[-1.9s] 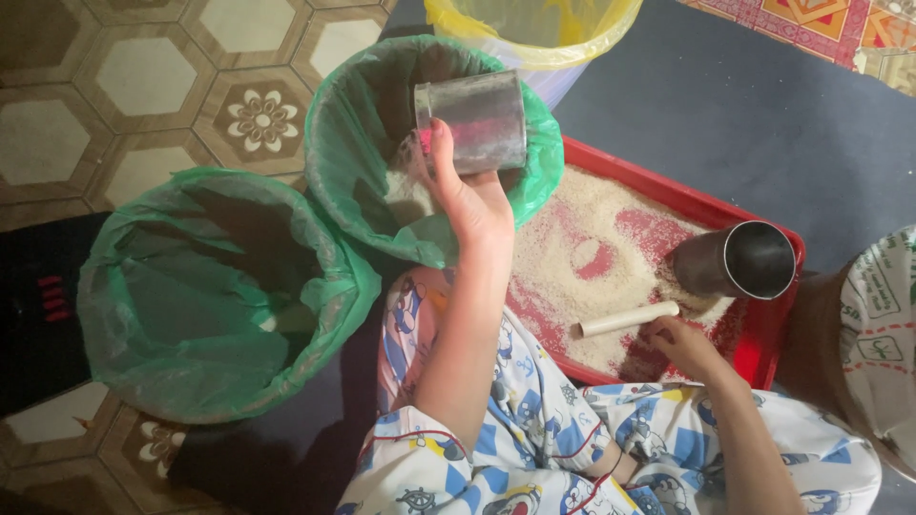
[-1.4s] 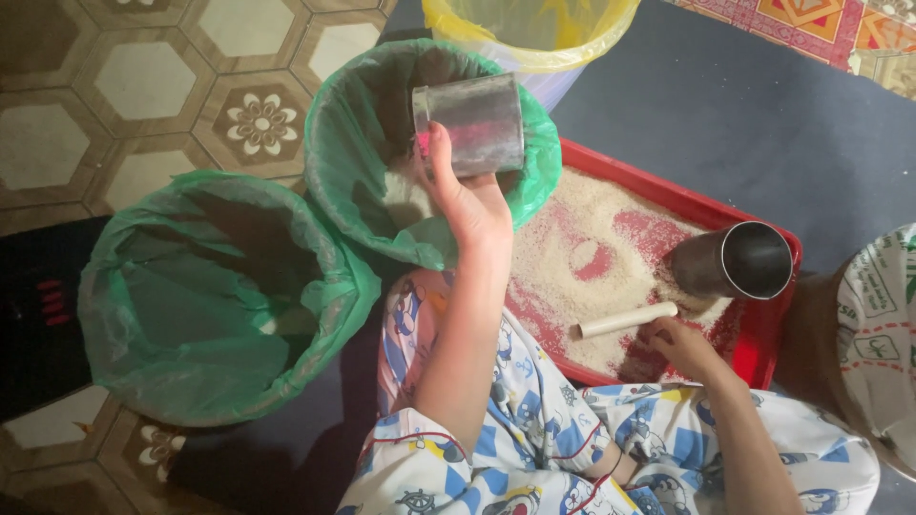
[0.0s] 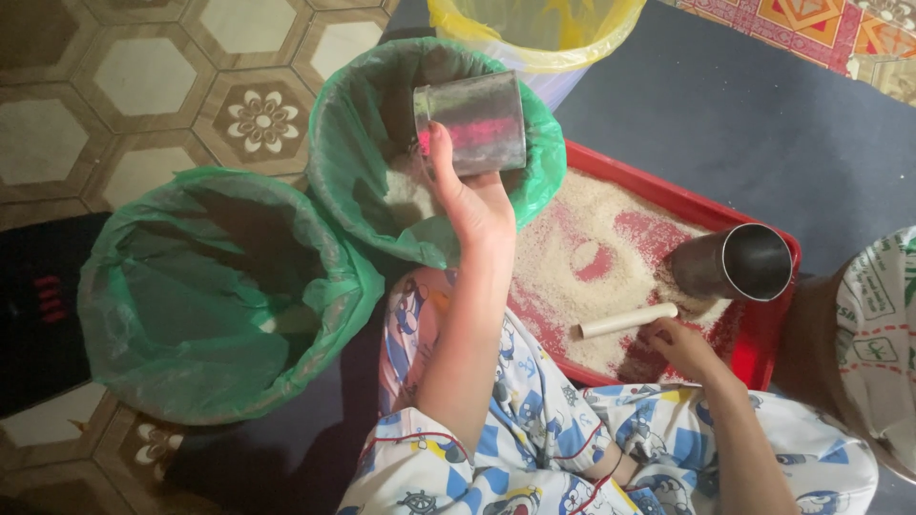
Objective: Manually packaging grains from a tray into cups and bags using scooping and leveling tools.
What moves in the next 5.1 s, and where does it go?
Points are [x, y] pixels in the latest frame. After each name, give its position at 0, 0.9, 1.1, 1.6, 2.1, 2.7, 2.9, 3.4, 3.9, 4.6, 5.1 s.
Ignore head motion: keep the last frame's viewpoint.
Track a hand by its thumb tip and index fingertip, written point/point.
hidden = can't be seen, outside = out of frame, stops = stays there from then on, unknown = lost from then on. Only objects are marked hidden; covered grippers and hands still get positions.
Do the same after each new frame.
shiny steel scooping cup: [471, 123] [463, 117] [464, 117] [464, 117] [465, 117] [467, 117] [467, 118] [466, 118] [465, 117] [452, 118] [452, 124]
left hand: [426, 114]/[421, 121] [418, 119]/[422, 121] [419, 122]/[424, 122] [417, 124]/[425, 121] [419, 122]/[420, 123] [415, 126]/[416, 124] [410, 123]/[415, 121] [413, 125]/[422, 124] [410, 127]/[423, 125] [393, 134]/[415, 132] [397, 137]/[419, 136]

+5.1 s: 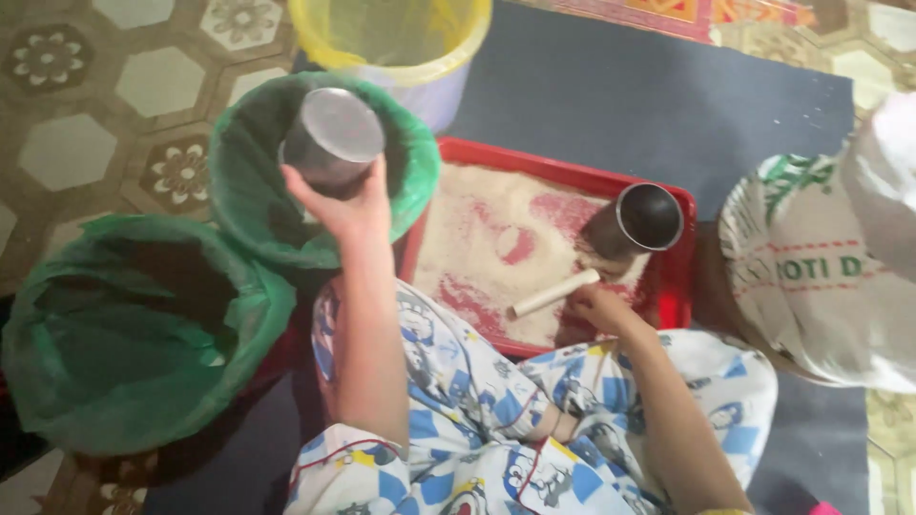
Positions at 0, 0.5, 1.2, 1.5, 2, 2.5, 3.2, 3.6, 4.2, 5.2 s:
shiny steel scooping cup: [334, 139] [403, 144] [702, 186] [905, 314] outside outside [871, 256] [880, 259] outside [621, 233]
white leveling pipe: [554, 293] [554, 293] [554, 293] [554, 293] [554, 293] [554, 293] [554, 293] [554, 293] [554, 293] [543, 316]
left hand: [277, 157]/[308, 155] [379, 137]/[336, 144] [732, 219]/[687, 145] [900, 378]/outside [852, 298]/outside [810, 280]/[783, 223] [790, 275]/[777, 223] [791, 258]/[795, 223] [533, 264]/[533, 254] [496, 295]/[503, 291]
right hand: [573, 310]/[568, 306] [570, 307]/[569, 303] [632, 367]/[635, 347] outside outside [871, 270]/outside [842, 251]/[864, 241] outside/[892, 260] outside [588, 260]/[619, 221]

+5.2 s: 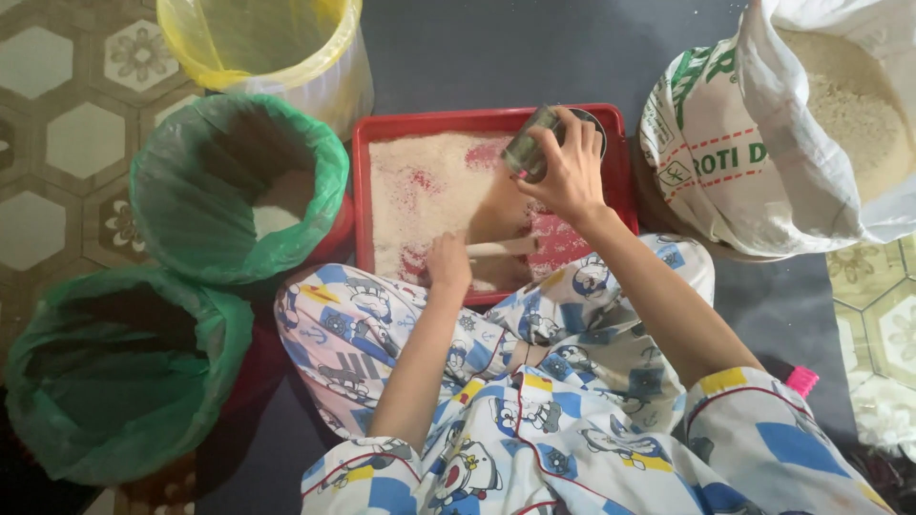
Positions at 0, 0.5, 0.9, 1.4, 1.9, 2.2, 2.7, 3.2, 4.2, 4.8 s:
shiny steel scooping cup: [538, 143] [576, 155] [899, 51] [830, 122] [831, 114] [822, 121] [863, 24] [605, 89] [880, 27] [788, 111]
white leveling pipe: [497, 249] [421, 197] [393, 195] stops
left hand: [456, 244]/[464, 239] [399, 231]/[397, 223] [411, 228]/[386, 216] [411, 233]/[400, 222] [431, 218]/[414, 212] [433, 230]/[417, 223] [441, 221]/[426, 213] [444, 230]/[429, 224] [443, 233]/[429, 223] [436, 236]/[420, 223]
right hand: [517, 181]/[530, 132] [572, 206]/[553, 174] [840, 63]/outside [779, 136]/[842, 101] [796, 117]/[837, 116] [875, 108]/[858, 110] outside [580, 123]/[629, 39] [864, 24]/outside [747, 132]/[768, 100]

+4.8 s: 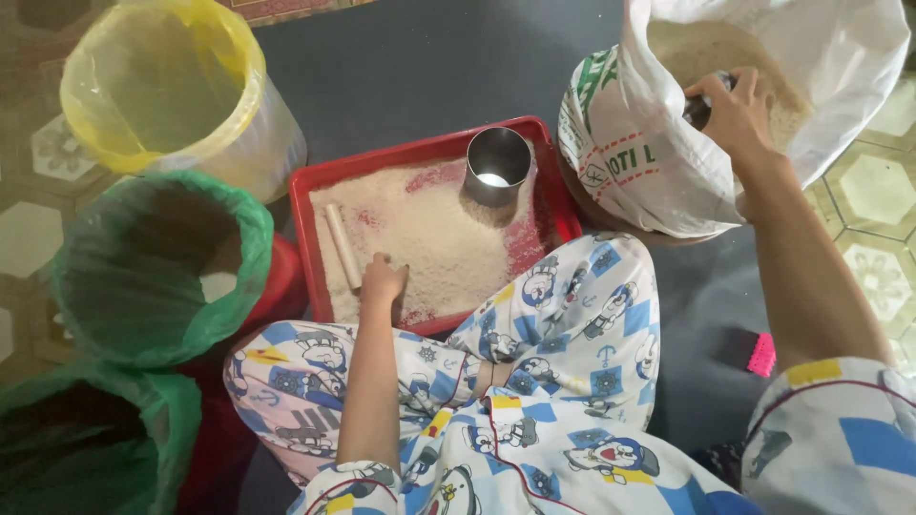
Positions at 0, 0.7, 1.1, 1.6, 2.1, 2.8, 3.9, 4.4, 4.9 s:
shiny steel scooping cup: [710, 100] [702, 113] [738, 99] [679, 42] [494, 125] [434, 162] [802, 77] [727, 110] [718, 121]
left hand: [404, 269]/[386, 258] [406, 271]/[387, 259] [406, 274]/[389, 261] [410, 269]/[391, 260] [412, 269]/[393, 257] [408, 268]/[393, 255] [425, 266]/[412, 233] stops
right hand: [678, 125]/[690, 92] [698, 110]/[715, 99] [777, 83]/[751, 81] [747, 14]/outside [479, 155]/[497, 100] [436, 197]/[422, 155] [764, 131]/[767, 77] [696, 126]/[724, 101] [702, 127]/[727, 113]

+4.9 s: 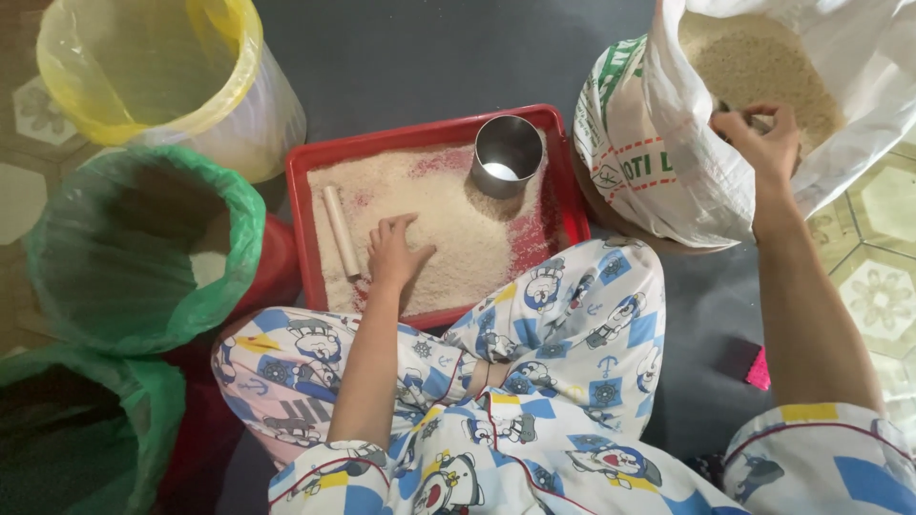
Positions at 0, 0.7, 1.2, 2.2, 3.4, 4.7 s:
shiny steel scooping cup: [737, 120] [809, 48] [509, 163] [449, 151] [722, 107] [730, 23]
left hand: [432, 250]/[416, 216] [433, 253]/[417, 218] [431, 254]/[408, 232] [419, 243]/[395, 231] [456, 250]/[431, 208] [453, 253]/[434, 209]
right hand: [720, 126]/[746, 113] [906, 53]/[839, 12] [526, 152]/[527, 141] [446, 190]/[426, 156] [691, 131]/[702, 98] outside

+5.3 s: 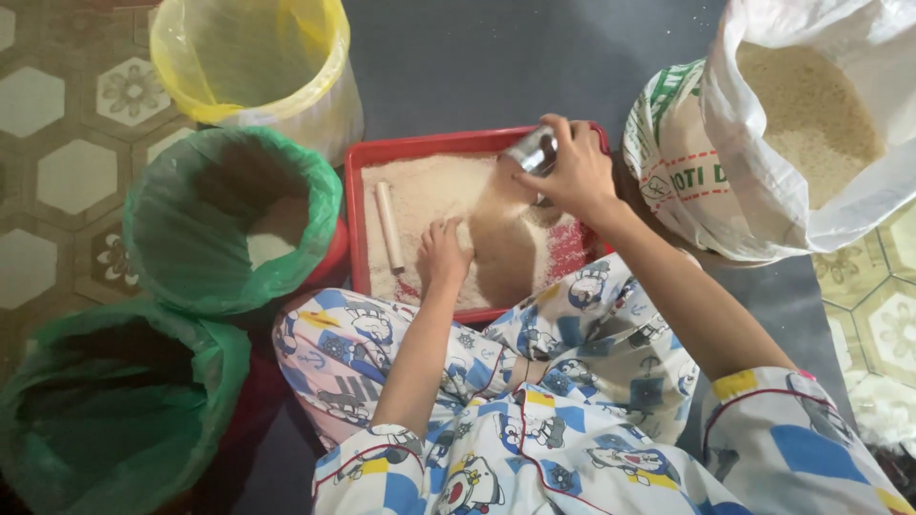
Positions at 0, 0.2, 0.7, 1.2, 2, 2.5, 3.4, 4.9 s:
shiny steel scooping cup: [535, 153] [515, 162] [496, 155] [696, 93] [782, 151] [766, 137] [726, 88] [495, 147]
left hand: [470, 251]/[461, 222] [460, 253]/[454, 223] [455, 247]/[451, 219] [468, 256]/[452, 209] [464, 253]/[446, 205] [464, 253]/[446, 207] [466, 250]/[448, 214] [450, 214]/[427, 200]
right hand: [515, 178]/[545, 123] [501, 199]/[515, 132] [500, 193]/[471, 156] [692, 129]/[746, 42] [763, 168]/[781, 145] [780, 135]/[776, 139] [801, 72]/[740, 55] [487, 184]/[463, 168]

